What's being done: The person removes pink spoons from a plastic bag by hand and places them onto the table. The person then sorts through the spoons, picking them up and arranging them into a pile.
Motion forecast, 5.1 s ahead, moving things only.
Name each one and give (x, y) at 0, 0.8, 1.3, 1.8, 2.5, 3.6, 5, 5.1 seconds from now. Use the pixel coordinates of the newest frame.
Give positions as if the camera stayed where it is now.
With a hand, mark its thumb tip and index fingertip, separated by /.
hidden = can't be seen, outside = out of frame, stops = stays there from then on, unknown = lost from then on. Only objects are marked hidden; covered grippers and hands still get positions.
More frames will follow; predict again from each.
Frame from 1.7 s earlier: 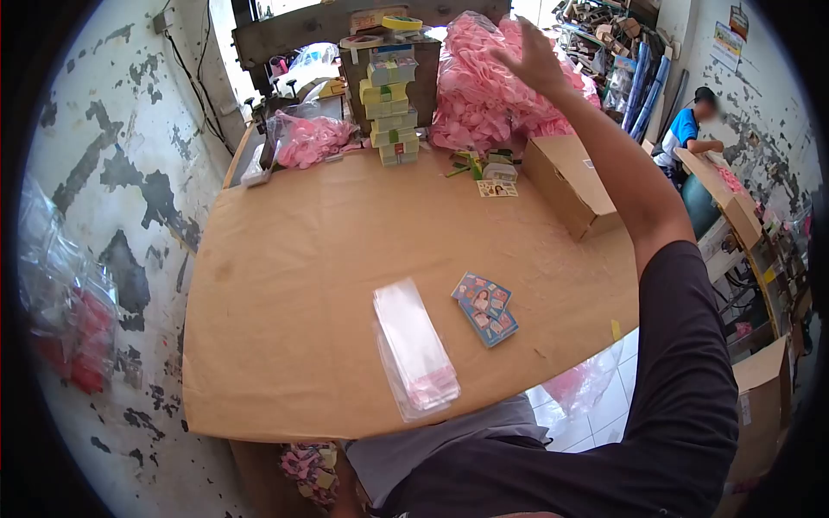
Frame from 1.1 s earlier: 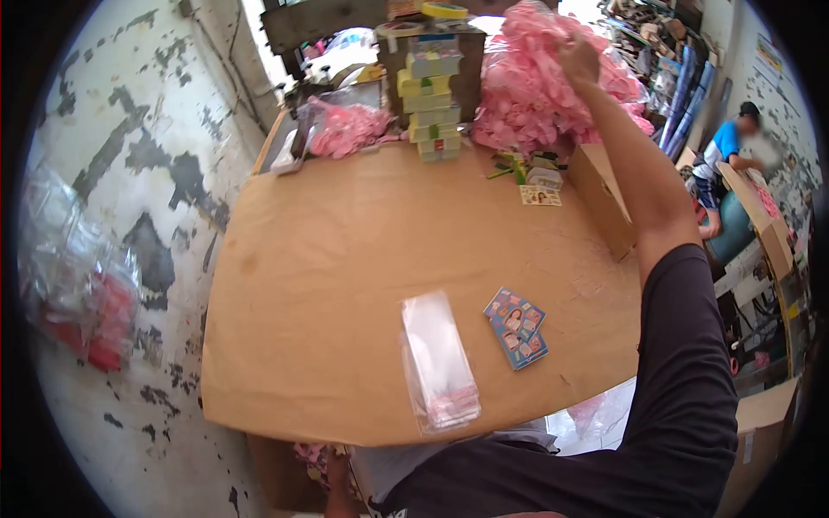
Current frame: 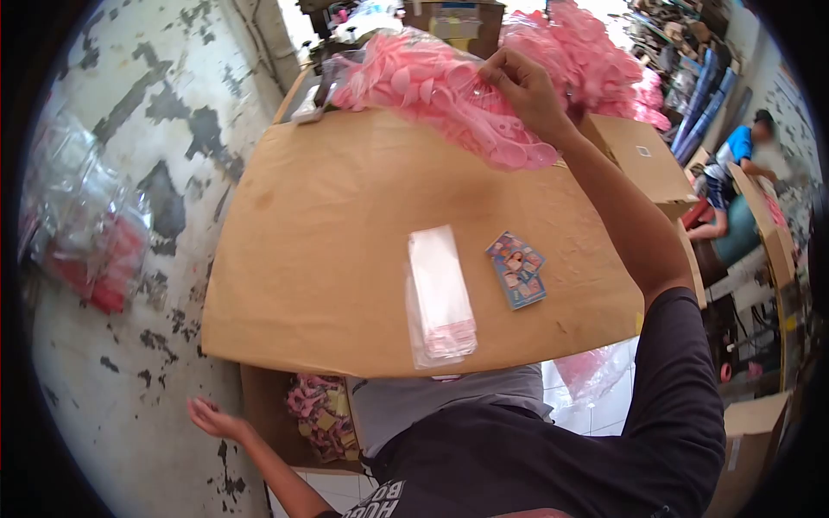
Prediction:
clear plastic bag of pink spoons: (443, 98) (324, 207) (328, 203) (333, 203) (328, 207) (342, 216) stops
left hand: (198, 400)/(191, 396) (313, 173)/(307, 161) (319, 165)/(312, 162) (317, 164)/(312, 164) (318, 165)/(316, 172) (328, 166)/(328, 179) (333, 179)/(327, 187) (333, 177)/(326, 185)
right hand: (481, 66)/(485, 72) (342, 159)/(338, 152) (331, 162)/(329, 158) (328, 172)/(322, 164) (327, 170)/(332, 170) (328, 153)/(334, 163) (327, 140)/(336, 154) (327, 139)/(338, 155)

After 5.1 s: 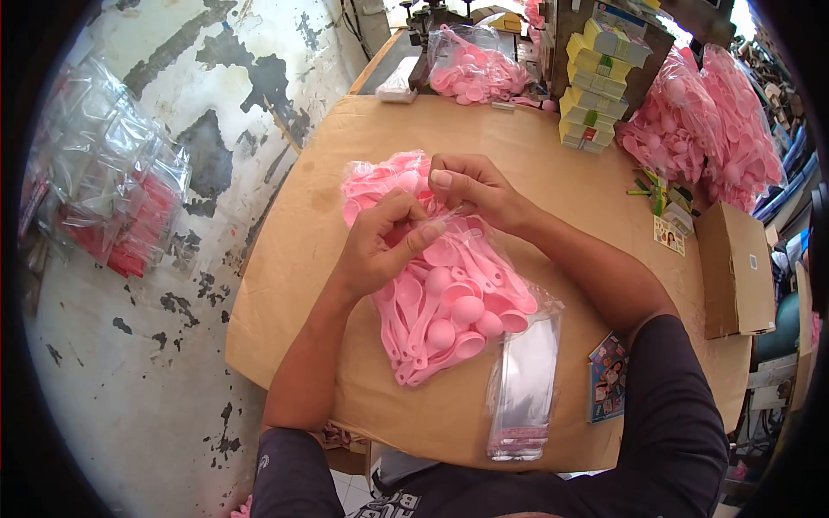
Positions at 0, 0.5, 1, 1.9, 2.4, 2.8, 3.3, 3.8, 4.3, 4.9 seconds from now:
clear plastic bag of pink spoons: (430, 268) (422, 273) (397, 273) (362, 268) (378, 263) (382, 266) (379, 269) (362, 265) (365, 263) (380, 265)
left hand: (436, 227)/(421, 232) (399, 198)/(382, 216) (359, 173)/(350, 215) (286, 169)/(296, 208) (345, 196)/(334, 169) (350, 190)/(347, 186) (337, 173)/(334, 177) (270, 170)/(283, 178) (266, 178)/(281, 173) (312, 171)/(335, 161)
right hand: (438, 168)/(447, 192) (419, 230)/(434, 220) (410, 280)/(437, 252) (418, 289)/(440, 276) (400, 208)/(403, 164) (400, 214)/(425, 229) (403, 233)/(427, 235) (435, 222)/(458, 224) (447, 207)/(432, 191) (426, 248)/(406, 215)

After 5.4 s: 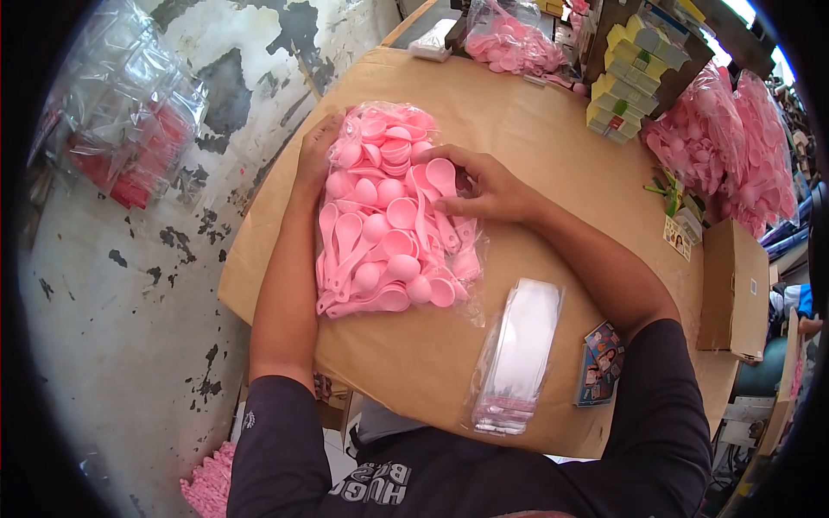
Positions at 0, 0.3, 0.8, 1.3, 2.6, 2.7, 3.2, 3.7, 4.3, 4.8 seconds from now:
clear plastic bag of pink spoons: (389, 214) (390, 211) (402, 211) (401, 210) (362, 214) (362, 214) (362, 214) (362, 214) (352, 226) (361, 225)
pair of pink spoons: (443, 194) (462, 186) (469, 194) (507, 128) (529, 135) stops
pair of pink spoons: hidden hidden hidden hidden hidden hidden hidden hidden (429, 221) (499, 153)
left hand: (336, 111)/(356, 106) (339, 111)/(356, 107) (335, 107)/(354, 104) (337, 109)/(354, 105) (320, 81)/(338, 80) (322, 82)/(339, 80) (334, 83)/(346, 80) (347, 82)/(357, 81) stops
right hand: (438, 203)/(419, 159) (445, 176)/(434, 153) (448, 165)/(447, 171) (509, 96)/(505, 106) (552, 89)/(550, 87) (561, 85)/(556, 85) outside/(467, 475) (277, 404)/(372, 364) (411, 218)/(404, 188) (493, 127)/(494, 124)

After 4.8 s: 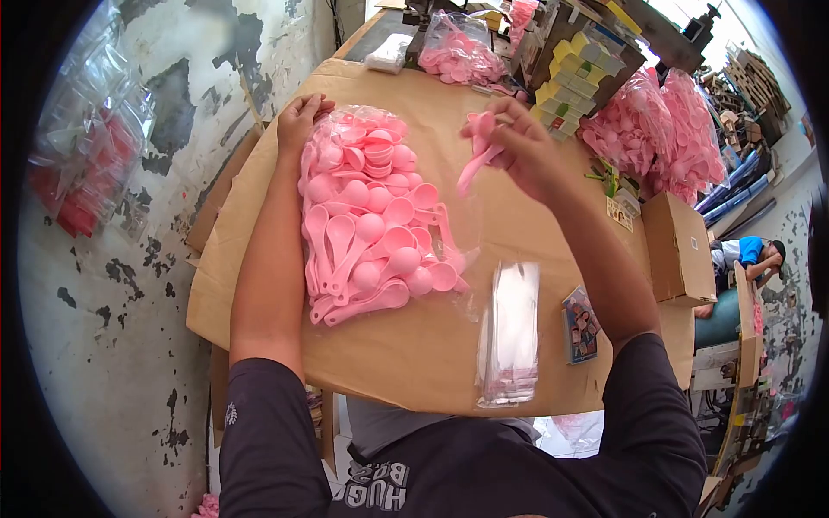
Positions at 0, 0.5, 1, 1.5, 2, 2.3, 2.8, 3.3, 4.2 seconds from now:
clear plastic bag of pink spoons: (372, 218) (379, 217) (378, 221) (378, 226) (386, 235) (386, 234) (387, 232) (386, 232) (374, 225)
pair of pink spoons: (479, 150) (523, 165) (518, 200) stops
right hand: (481, 127)/(478, 125) (521, 137)/(519, 140) (513, 170)/(509, 166) (572, 442)/(561, 436) (512, 385)/(514, 378) (503, 363)/(503, 356) (477, 355)/(476, 348) (473, 362)/(470, 354) (604, 302)/(594, 276)

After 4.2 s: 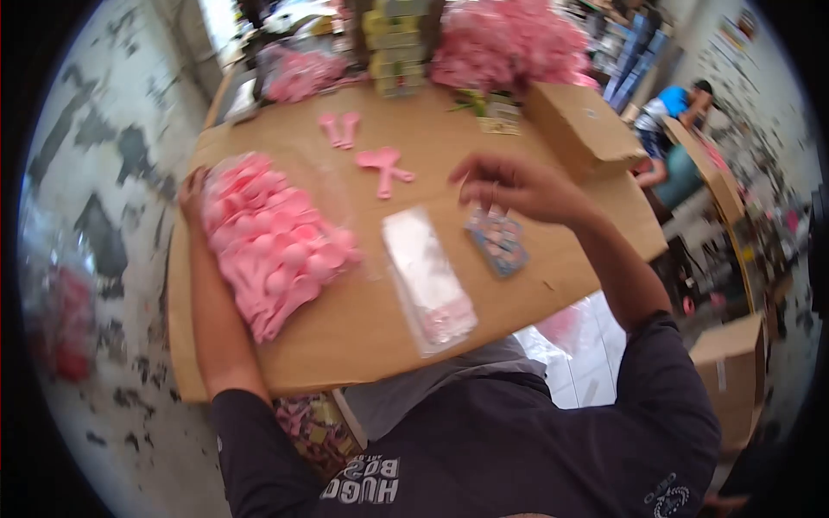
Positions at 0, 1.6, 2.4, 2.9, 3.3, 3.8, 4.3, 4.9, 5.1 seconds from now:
pink spoon: hidden (279, 235) (292, 223) (304, 128) stops
pair of pink spoons: hidden hidden hidden (292, 219) (313, 217) (310, 184) (318, 162) (327, 140) (327, 140)
right hand: (469, 201)/(454, 185) (312, 115)/(309, 113) (301, 205)/(294, 200) (301, 173)/(286, 164) (326, 218)/(298, 217) (315, 173)/(307, 172) (322, 157)/(295, 148) (346, 227)/(319, 228) (348, 229)/(321, 233)

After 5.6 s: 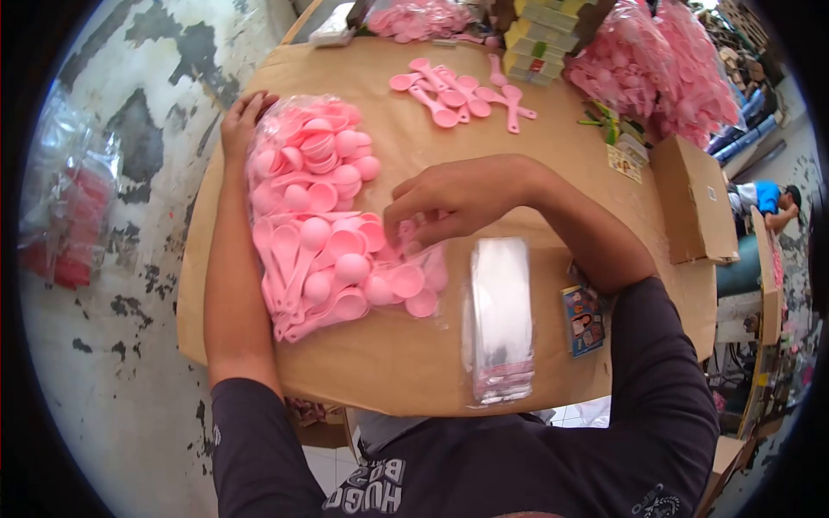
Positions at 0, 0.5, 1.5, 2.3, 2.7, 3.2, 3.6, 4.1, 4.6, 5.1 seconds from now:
pink spoon: (412, 250) (407, 199) (424, 106) stops
pink spoon: hidden hidden hidden hidden hidden hidden hidden (404, 261) (408, 245) (403, 239)
right hand: (418, 244)/(403, 239) (418, 166)/(412, 159) (461, 53)/(468, 46) (410, 209)/(376, 195) (417, 214)/(361, 202) (422, 216)/(354, 204) (410, 235)/(346, 211) (412, 249)/(368, 224) (431, 225)/(410, 219) (429, 216)/(410, 210)

